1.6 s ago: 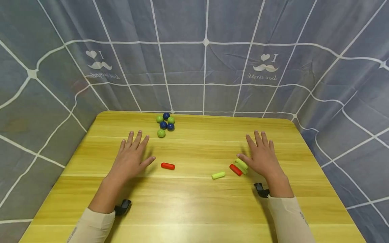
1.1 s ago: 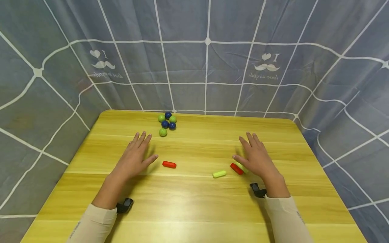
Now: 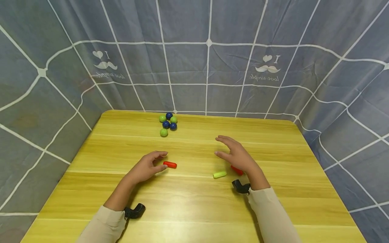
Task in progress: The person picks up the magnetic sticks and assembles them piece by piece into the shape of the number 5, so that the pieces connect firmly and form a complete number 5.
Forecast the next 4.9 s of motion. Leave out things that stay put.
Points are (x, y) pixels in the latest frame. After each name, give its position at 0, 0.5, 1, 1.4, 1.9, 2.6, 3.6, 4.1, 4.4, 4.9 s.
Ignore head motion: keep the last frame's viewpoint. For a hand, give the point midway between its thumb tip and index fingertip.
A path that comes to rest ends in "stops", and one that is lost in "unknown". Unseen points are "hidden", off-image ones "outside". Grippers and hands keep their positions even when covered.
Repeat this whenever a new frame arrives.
green magnetic ball: (163, 133) (163, 133) (163, 133) (163, 133) (163, 133) (163, 133) (163, 133) (166, 136) (169, 136) (174, 138)
right hand: (213, 146) (203, 148) (193, 144) (188, 143) (178, 140) (171, 136) (160, 135) (162, 136) (165, 135) (171, 136)

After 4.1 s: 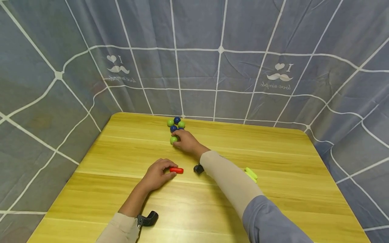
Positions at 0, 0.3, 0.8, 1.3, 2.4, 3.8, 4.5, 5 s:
green magnetic ball: (174, 140) (176, 140) (182, 143) (186, 148) (190, 167) (189, 170) stops
right hand: (170, 140) (173, 139) (179, 141) (183, 146) (186, 166) (186, 170) stops

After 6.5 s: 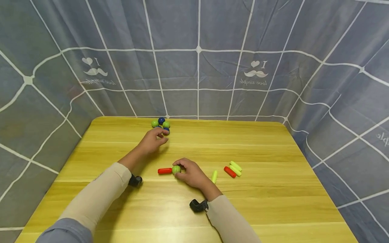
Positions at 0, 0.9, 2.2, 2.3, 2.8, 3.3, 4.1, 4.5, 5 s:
red magnetic stick: (165, 171) (165, 171) (165, 171) (165, 171) (165, 171) (165, 171) (168, 164) stops
green magnetic ball: (176, 170) (177, 170) (177, 170) (176, 170) (177, 170) (177, 170) (179, 165) stops
blue magnetic ball: (167, 131) (165, 134) (161, 143) (161, 143) (158, 147) (156, 154) (157, 162) stops
left hand: (166, 136) (168, 135) (163, 143) (163, 143) (159, 146) (157, 153) (157, 162) stops
right hand: (172, 170) (172, 171) (172, 171) (171, 170) (171, 170) (171, 170) (175, 165) (176, 163) (177, 162)

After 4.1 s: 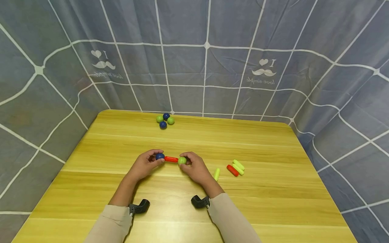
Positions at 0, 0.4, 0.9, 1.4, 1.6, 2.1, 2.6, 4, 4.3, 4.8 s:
yellow-green magnetic stick: (217, 175) (217, 175) (217, 175) (217, 175) (217, 175) (217, 175) (217, 175) (215, 174) (209, 170) (192, 171)
right hand: (178, 161) (180, 159) (181, 159) (182, 156) (186, 153) (208, 164) (217, 174) (212, 175) (205, 171) (189, 172)

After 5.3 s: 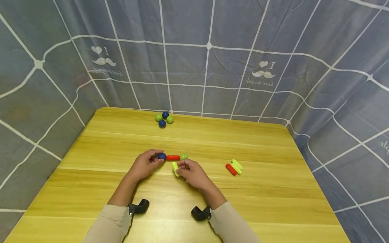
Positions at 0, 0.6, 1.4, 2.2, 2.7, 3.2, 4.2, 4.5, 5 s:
yellow-green magnetic stick: (176, 169) (165, 167) (164, 166) (163, 166) (162, 167) stops
right hand: (173, 169) (163, 166) (162, 165) (160, 165) (161, 164) (163, 165) (179, 159) stops

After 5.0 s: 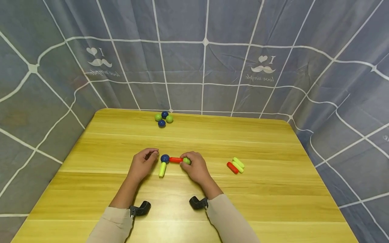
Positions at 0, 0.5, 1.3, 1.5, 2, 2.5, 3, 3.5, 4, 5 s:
blue magnetic ball: (162, 124) (162, 124) (162, 124) (162, 124) (163, 123) (165, 127) (165, 130) (161, 131) (159, 136) (153, 145)
left hand: (156, 152) (155, 150) (158, 127) (159, 124) (162, 123) (162, 127) (163, 129) (160, 131) (157, 135) (153, 145)

